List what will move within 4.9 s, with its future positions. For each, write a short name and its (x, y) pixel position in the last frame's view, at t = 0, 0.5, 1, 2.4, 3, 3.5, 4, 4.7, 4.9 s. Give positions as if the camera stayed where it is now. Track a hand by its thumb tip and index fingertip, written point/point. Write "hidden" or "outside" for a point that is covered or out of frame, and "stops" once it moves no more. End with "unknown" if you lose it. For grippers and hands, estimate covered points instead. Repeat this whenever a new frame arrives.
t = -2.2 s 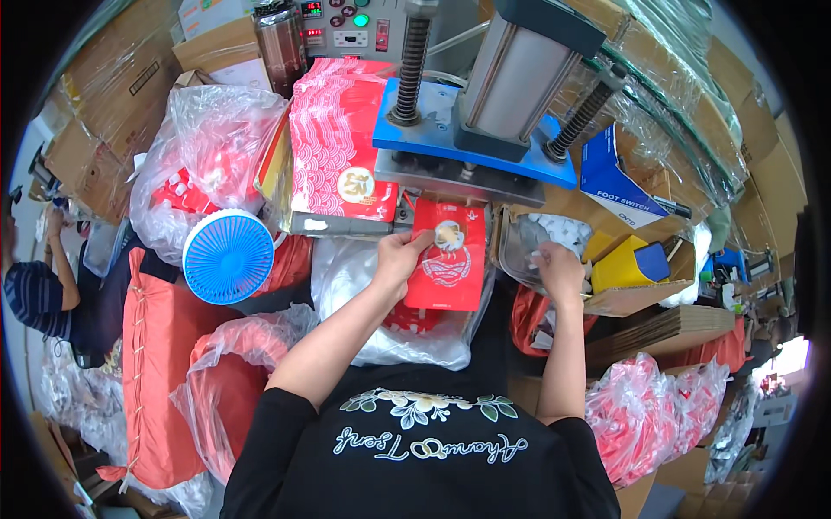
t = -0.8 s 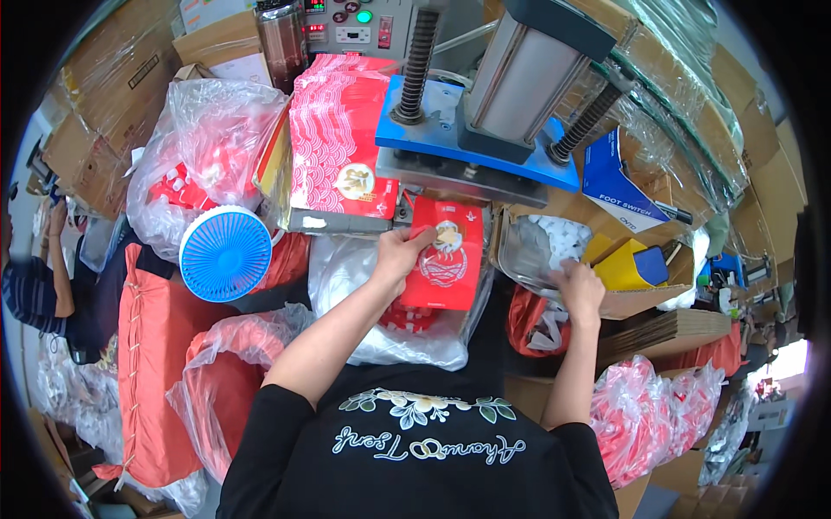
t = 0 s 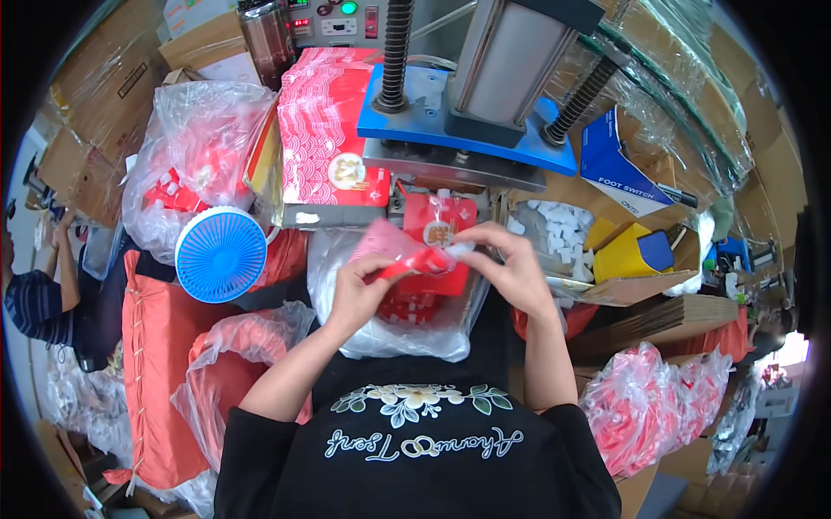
red printed pouch: (405, 252) (445, 250) (444, 245) hidden hidden hidden hidden hidden hidden
red printed pouch: (335, 175) (335, 175) (353, 209) (444, 248) hidden hidden hidden hidden hidden
red printed pouch: hidden hidden (340, 168) (350, 210) (434, 300) (438, 267) (437, 246) (441, 227) hidden
red printed pouch: hidden hidden hidden (339, 177) (339, 177) (339, 177) (339, 177) (406, 260) (429, 286)
white plastic spout: (457, 250) (451, 189) hidden hidden hidden hidden hidden hidden hidden
white plastic spout: hidden hidden hidden (538, 230) (456, 260) (469, 231) (460, 217) (446, 197) hidden
left hand: (396, 272)/(400, 263) (433, 225)/(436, 233) (353, 235)/(348, 216) (346, 234)/(344, 215) (417, 283)/(419, 280) (431, 259)/(432, 259) (422, 215)/(419, 212) (400, 276)/(397, 269) (418, 283)/(416, 281)
right hand: (467, 253)/(463, 237) (526, 220)/(529, 213) (519, 232)/(524, 217) (533, 234)/(541, 223) (461, 271)/(458, 254) (472, 258)/(469, 227) (537, 248)/(538, 239) (457, 257)/(457, 242) (448, 268)/(446, 246)

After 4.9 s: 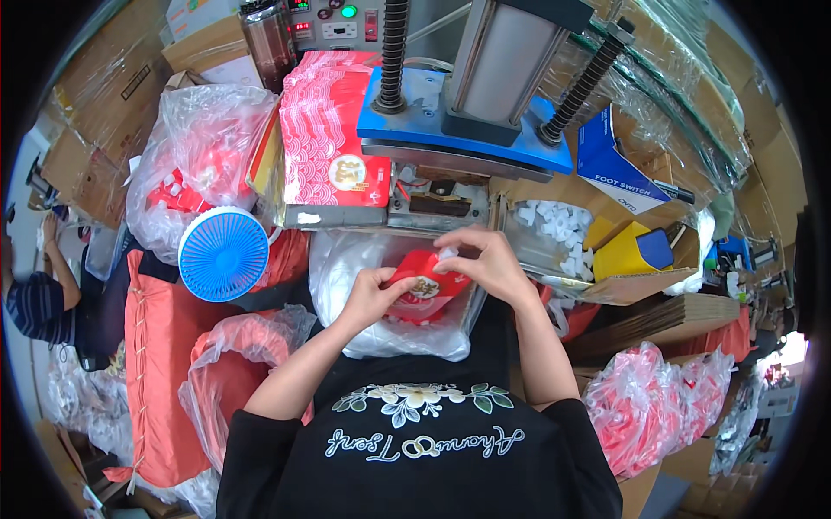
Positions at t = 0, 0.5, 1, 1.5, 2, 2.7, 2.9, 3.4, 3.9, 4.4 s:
red printed pouch: (425, 285) (430, 246) (434, 242) hidden hidden hidden hidden hidden hidden hidden
red printed pouch: (336, 176) (336, 176) (360, 231) (429, 258) (436, 238) hidden hidden hidden hidden hidden
red printed pouch: hidden hidden (334, 180) (334, 180) (334, 180) (421, 283) (428, 265) (434, 233) (434, 233) hidden
red printed pouch: hidden hidden hidden hidden hidden (336, 180) (336, 180) (333, 182) (387, 254) (435, 254)
white plastic spout: hidden hidden (480, 228) (438, 199) hidden hidden hidden hidden hidden hidden
white plastic spout: hidden hidden hidden hidden hidden (445, 250) (444, 209) (441, 200) (438, 192) hidden
white plastic spout: hidden hidden hidden hidden hidden hidden hidden hidden (447, 253) (445, 193)
left hand: (414, 283)/(413, 282) (419, 215)/(418, 217) (359, 251)/(362, 244) (419, 238)/(420, 245) (391, 203)/(371, 180) (411, 275)/(412, 274) (422, 249)/(421, 254) (376, 211)/(360, 190) (389, 272)/(390, 266) (425, 231)/(427, 235)
right hand: (443, 268)/(441, 246) (520, 219)/(525, 211) (480, 235)/(482, 221) (493, 227)/(498, 212) (536, 240)/(541, 233) (448, 257)/(446, 241) (487, 226)/(492, 210) (529, 224)/(534, 212) (460, 252)/(461, 244) (529, 222)/(537, 209)

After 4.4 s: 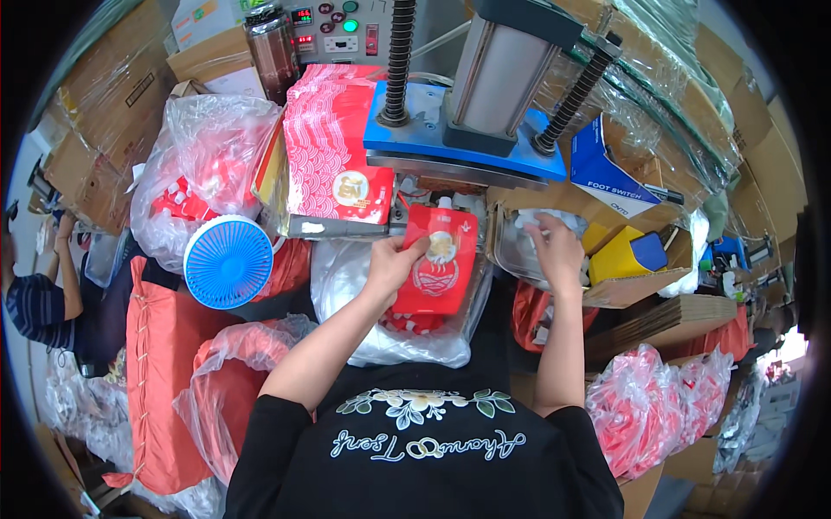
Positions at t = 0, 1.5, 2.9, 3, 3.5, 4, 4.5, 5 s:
red printed pouch: (340, 191) (439, 254) hidden hidden hidden hidden hidden hidden
red printed pouch: hidden (338, 189) (436, 253) (434, 247) (434, 247) hidden hidden hidden
red printed pouch: hidden hidden (338, 186) (338, 186) (350, 225) (424, 280) (432, 283) (433, 254)
white plastic spout: hidden hidden (511, 222) (510, 221) (557, 238) (459, 269) (463, 270) hidden
left hand: (426, 239)/(428, 243) (430, 226)/(433, 235) (421, 222)/(426, 231) (401, 214)/(393, 204) (339, 239)/(341, 228) (401, 289)/(403, 280) (413, 289)/(410, 284) (427, 236)/(427, 239)
right hand: (526, 230)/(534, 217) (530, 260)/(537, 253) (512, 228)/(520, 218) (509, 228)/(516, 216) (552, 241)/(558, 234) (463, 271)/(466, 259) (461, 273)/(464, 263) (485, 276)/(483, 276)

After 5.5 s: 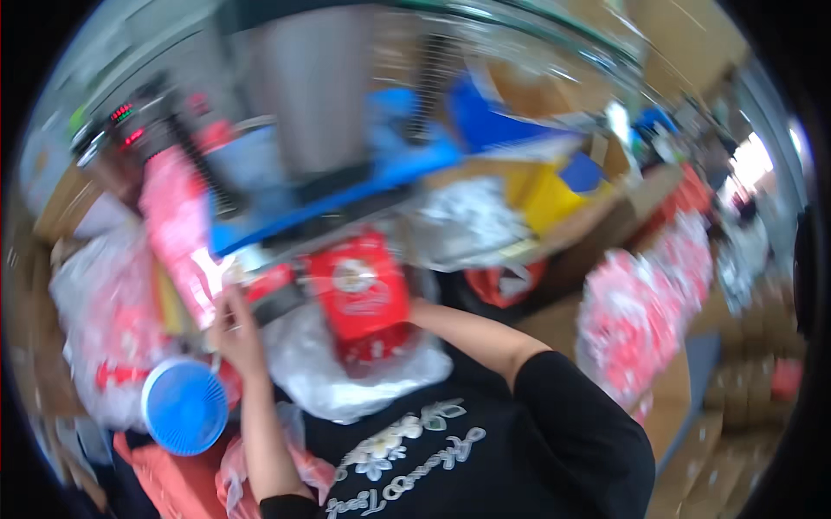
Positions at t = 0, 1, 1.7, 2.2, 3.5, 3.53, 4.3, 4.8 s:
red printed pouch: (234, 275) (234, 275) (234, 275) (228, 276) (351, 294) (351, 294) hidden hidden
red printed pouch: hidden hidden hidden hidden (235, 279) (228, 286) (343, 328) (367, 319)
white plastic spout: hidden hidden hidden hidden hidden hidden (379, 304) (351, 262)
left hand: (241, 294)/(248, 294) (269, 304)/(264, 304) (248, 299)/(220, 279) (248, 320)/(247, 304) (308, 284)/(307, 286) (292, 285)/(288, 279) (336, 346)/(333, 339) (346, 312)/(349, 313)

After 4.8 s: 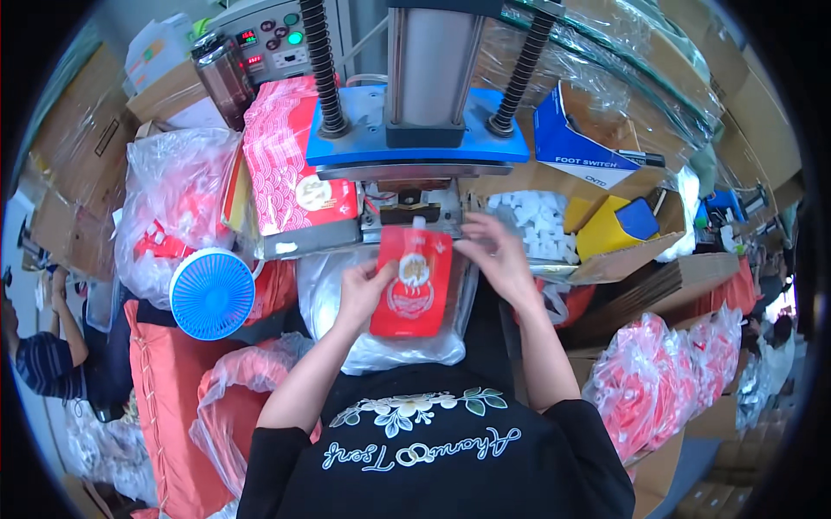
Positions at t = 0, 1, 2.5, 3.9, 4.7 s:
red printed pouch: (412, 282) (395, 248) hidden hidden hidden
red printed pouch: (306, 201) (310, 204) (402, 253) hidden hidden
red printed pouch: hidden hidden (295, 199) (408, 272) (419, 251)
red printed pouch: hidden hidden hidden (307, 199) (316, 225)
left hand: (396, 265)/(398, 269) (294, 245)/(298, 234) (375, 230)/(378, 228) (400, 259)/(400, 265) (316, 259)/(313, 245)
right hand: (463, 247)/(471, 219) (512, 248)/(516, 234) (488, 234)/(492, 227) (468, 241)/(474, 220) (513, 229)/(520, 211)

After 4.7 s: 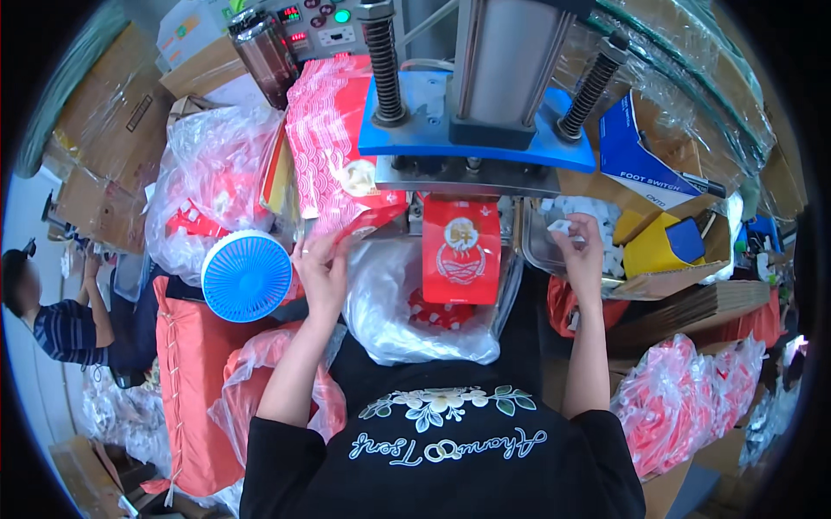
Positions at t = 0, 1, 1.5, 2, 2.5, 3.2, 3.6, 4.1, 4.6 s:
red printed pouch: (356, 214) (459, 249) (460, 251) hidden hidden hidden hidden hidden hidden
red printed pouch: (348, 176) (348, 176) (369, 221) (444, 287) (463, 254) (463, 251) hidden hidden hidden
red printed pouch: hidden hidden (349, 181) (349, 181) (349, 181) (374, 231) (457, 295) (459, 252) (461, 249)
red printed pouch: hidden hidden hidden hidden hidden (348, 183) (348, 183) (348, 183) (359, 220)
white plastic spout: hidden hidden hidden (472, 275) (461, 190) hidden hidden hidden hidden
white plastic spout: hidden hidden hidden hidden hidden (530, 233) (478, 268) hidden hidden
left hand: (353, 249)/(352, 234) (448, 223)/(452, 234) (368, 247)/(359, 222) (428, 301)/(428, 295) (444, 232)/(449, 237) (364, 254)/(365, 243) (438, 297)/(438, 295) (441, 226)/(446, 231) (357, 251)/(356, 239)
right hand: (557, 234)/(566, 216) (582, 249)/(591, 238) (579, 239)/(584, 231) (473, 280)/(477, 262) (548, 238)/(550, 224) (531, 241)/(533, 218) (477, 276)/(475, 251) (577, 257)/(585, 250) (559, 229)/(559, 221)

